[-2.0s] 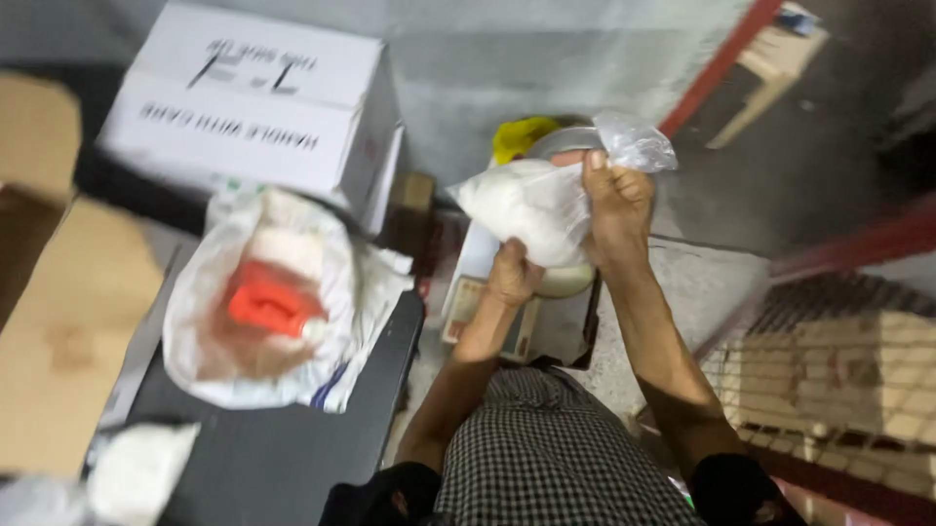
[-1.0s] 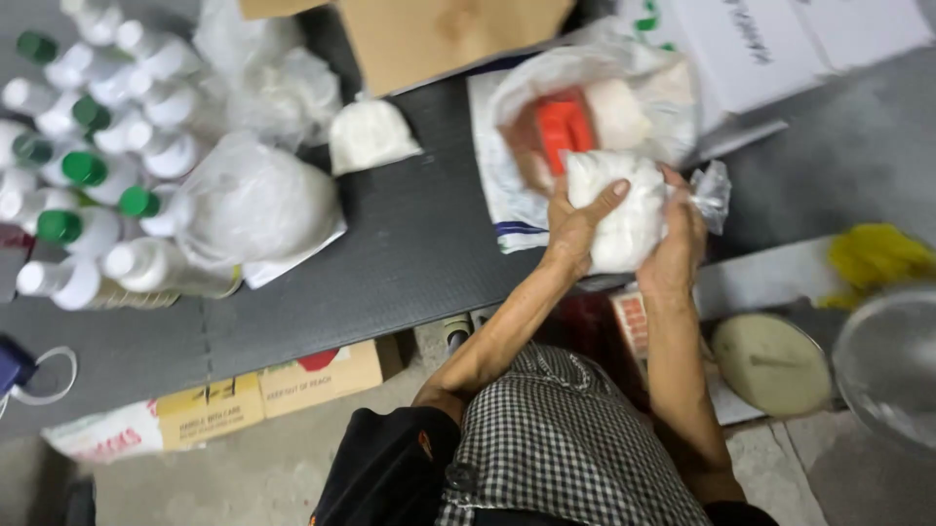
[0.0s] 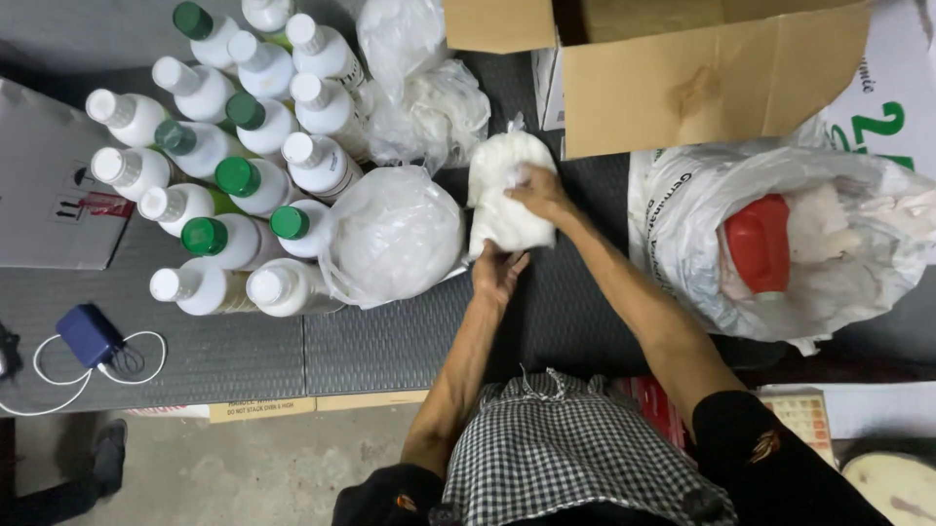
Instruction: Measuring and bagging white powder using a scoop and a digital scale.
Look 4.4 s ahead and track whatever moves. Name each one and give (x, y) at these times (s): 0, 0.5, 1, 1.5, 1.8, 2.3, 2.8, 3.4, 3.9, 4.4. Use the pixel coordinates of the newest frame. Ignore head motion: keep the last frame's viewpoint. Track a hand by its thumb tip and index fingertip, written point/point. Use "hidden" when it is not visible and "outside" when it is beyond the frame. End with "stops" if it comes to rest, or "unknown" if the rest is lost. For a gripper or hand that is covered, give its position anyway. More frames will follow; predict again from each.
clear plastic bag: hidden hidden hidden hidden hidden (505, 287) (662, 356) (809, 483) outside outside
left hand: (483, 242)/(501, 234) (501, 268)/(489, 231) (501, 242)/(494, 211) (455, 277)/(468, 246) (359, 248)/(355, 241) (461, 248)/(461, 247) (637, 311)/(636, 309) (779, 461)/(779, 439) (836, 456)/(847, 469) (846, 467)/(880, 475)
right hand: (505, 201)/(522, 184) (513, 249)/(542, 205) (515, 233)/(535, 191) (524, 255)/(542, 217) (526, 273)/(529, 248) (520, 295)/(515, 256) (733, 363)/(724, 354) outside/(892, 507) outside outside

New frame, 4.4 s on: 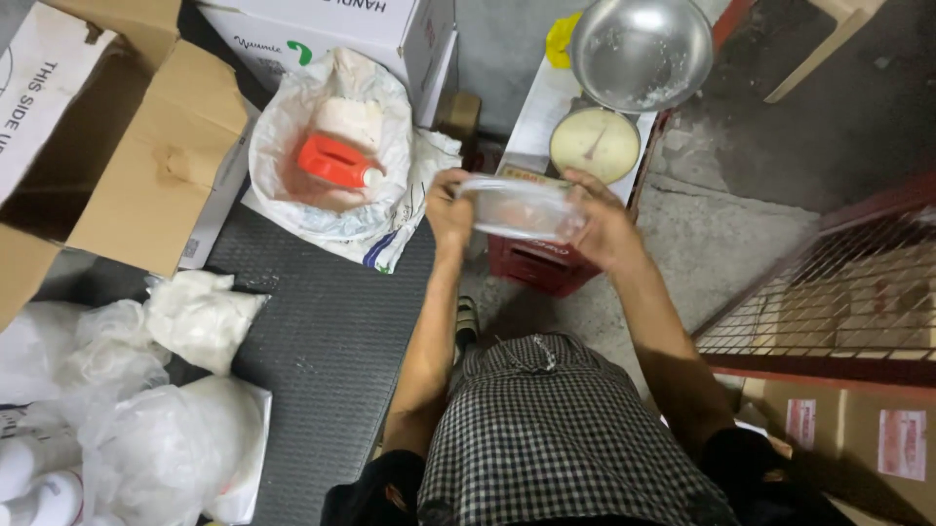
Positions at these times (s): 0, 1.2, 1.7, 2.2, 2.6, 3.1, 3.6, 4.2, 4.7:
clear plastic bag: (521, 209) (529, 196) (529, 191) (381, 223) (168, 262) (212, 225) (203, 225) stops
red plastic scoop: (335, 161) (335, 161) (335, 161) (335, 161) (326, 181) (328, 182) (370, 156) (370, 157) (360, 161)
left hand: (476, 195)/(481, 178) (495, 208)/(506, 192) (485, 208)/(492, 177) (346, 242)/(340, 225) (187, 300)/(137, 303) (269, 232)/(228, 238) (238, 220)/(217, 219) (230, 220)/(226, 216) (234, 221)/(231, 216)
right hand: (582, 188)/(571, 177) (584, 193)/(588, 180) (582, 205)/(563, 166) (509, 182)/(496, 166) (345, 206)/(333, 187) (309, 188)/(288, 144) (342, 139)/(352, 142) (357, 152)/(367, 161) (351, 154)/(349, 157)

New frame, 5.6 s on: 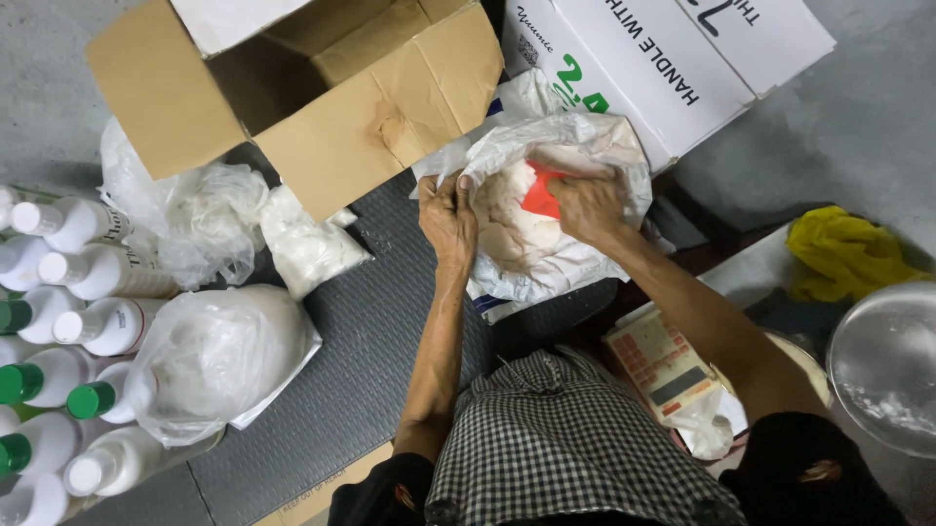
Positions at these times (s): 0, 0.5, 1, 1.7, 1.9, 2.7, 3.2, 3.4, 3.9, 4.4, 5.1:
clear plastic bag: (440, 162) (439, 164) (443, 170) (443, 168) (445, 166) (441, 178) (438, 183) (463, 171) (834, 208) outside outside
red plastic scoop: (544, 191) (526, 196) (507, 197) (540, 214) (535, 204) (550, 216) (561, 224) (580, 225) (680, 293) (880, 455) (887, 401)
left hand: (463, 176)/(460, 169) (467, 178)/(463, 170) (469, 179)/(465, 171) (461, 176)/(459, 169) (468, 179)/(464, 172) (423, 173)/(380, 145) (397, 148)/(402, 136) (413, 139)/(433, 127) (685, 136)/(694, 111) outside (887, 288)/(884, 283)
right hand: (566, 200)/(561, 197) (545, 204)/(541, 197) (513, 205)/(521, 196) (558, 231)/(562, 214) (551, 225)/(562, 215) (573, 242)/(585, 240) (586, 257)/(595, 258) (605, 267)/(613, 270) (719, 352)/(731, 357) outside (918, 459)/(932, 466)

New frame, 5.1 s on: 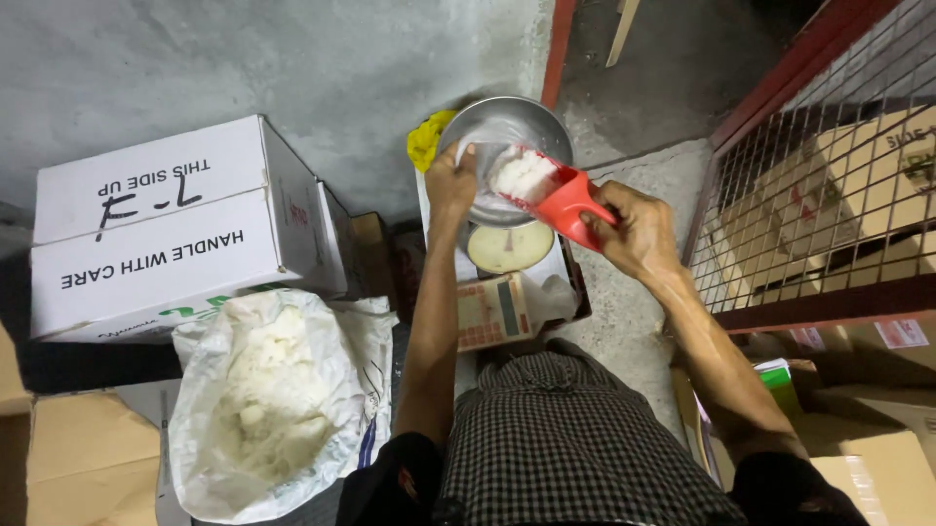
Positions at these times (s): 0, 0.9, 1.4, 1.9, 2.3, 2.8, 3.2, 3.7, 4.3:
clear plastic bag: (490, 153) (507, 162) (496, 158) (504, 159) (501, 153) (483, 167) (452, 189) stops
red plastic scoop: (556, 194) (543, 156) (517, 165) (546, 152) (560, 135) (565, 140) (430, 241) (278, 416) (286, 382)
left hand: (471, 146)/(470, 142) (483, 139)/(488, 137) (475, 131)/(480, 143) (476, 130)/(475, 135) (472, 137)/(467, 124) (442, 176)/(419, 159) (326, 289)/(299, 277) (208, 497)/outside (276, 455)/(238, 482)
right hand: (592, 214)/(598, 210) (559, 140)/(575, 150) (545, 132)/(548, 148) (578, 133)/(592, 141) (594, 126)/(609, 138) (611, 145)/(610, 124) (469, 229)/(473, 215) (295, 400)/(276, 382) (308, 369)/(290, 366)

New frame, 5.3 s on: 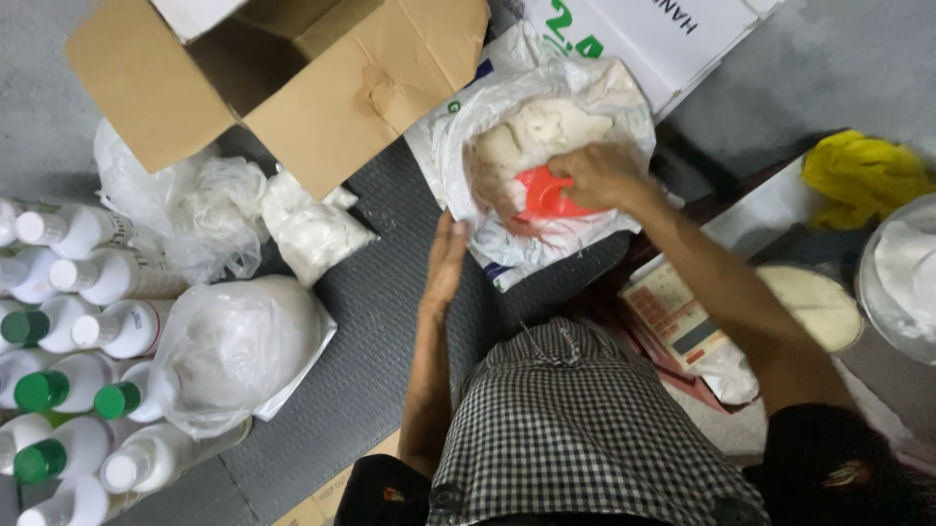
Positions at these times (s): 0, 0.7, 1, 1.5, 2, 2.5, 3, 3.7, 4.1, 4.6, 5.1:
red plastic scoop: (550, 193) (518, 193) (522, 206) (505, 197) (512, 189) (559, 184) (574, 193) (551, 177) (522, 187) (514, 192) (512, 181)
left hand: (459, 223)/(450, 198) (440, 178)/(440, 158) (449, 177)/(436, 156) (461, 186)/(439, 162) (467, 186)/(444, 159) (456, 147)/(442, 127) (495, 159)/(498, 116) (476, 153)/(463, 110) (475, 160)/(459, 126) (432, 171)/(435, 158) (454, 190)/(455, 163)
right hand: (571, 194)/(554, 182) (532, 199)/(534, 178) (535, 212)/(535, 196) (510, 199)/(515, 181) (523, 193)/(533, 184) (578, 203)/(588, 190) (590, 213)/(604, 206) (571, 191)/(582, 185) (548, 185)/(536, 180) (529, 199)/(522, 180) (526, 190)/(530, 179)

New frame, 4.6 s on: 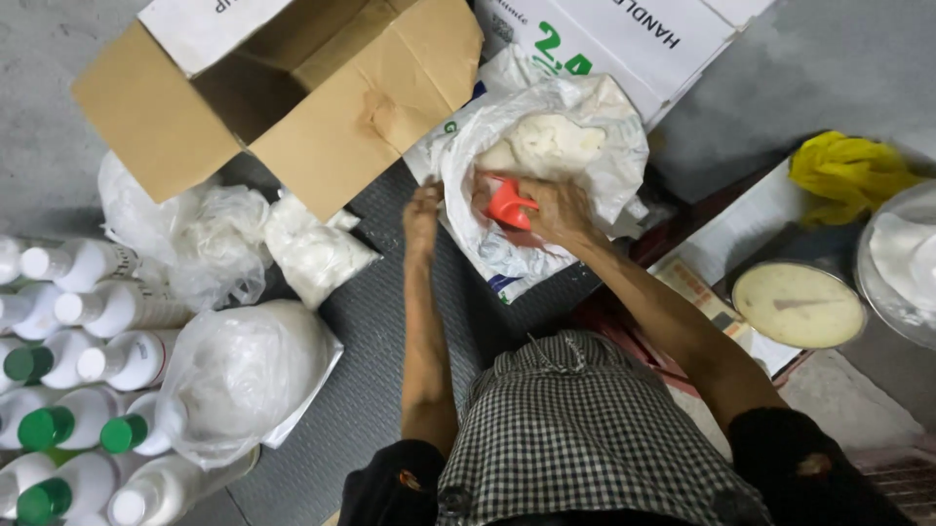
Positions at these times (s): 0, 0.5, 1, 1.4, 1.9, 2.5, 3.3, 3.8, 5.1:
clear plastic bag: (907, 257) (907, 257) (907, 257) (907, 257) (907, 257) (907, 257) (918, 237) outside (888, 270)
red plastic scoop: (507, 203) (505, 193) (535, 184) (564, 194) (678, 218) outside outside outside outside
left hand: (427, 188)/(430, 177) (450, 206)/(449, 179) (447, 188)/(446, 169) (472, 155)/(457, 133) (557, 158)/(534, 129) (853, 213)/(861, 186) outside outside outside
right hand: (523, 208)/(514, 191) (520, 200)/(523, 189) (553, 201)/(563, 194) (581, 213)/(595, 204) (689, 247)/(707, 249) outside outside outside outside

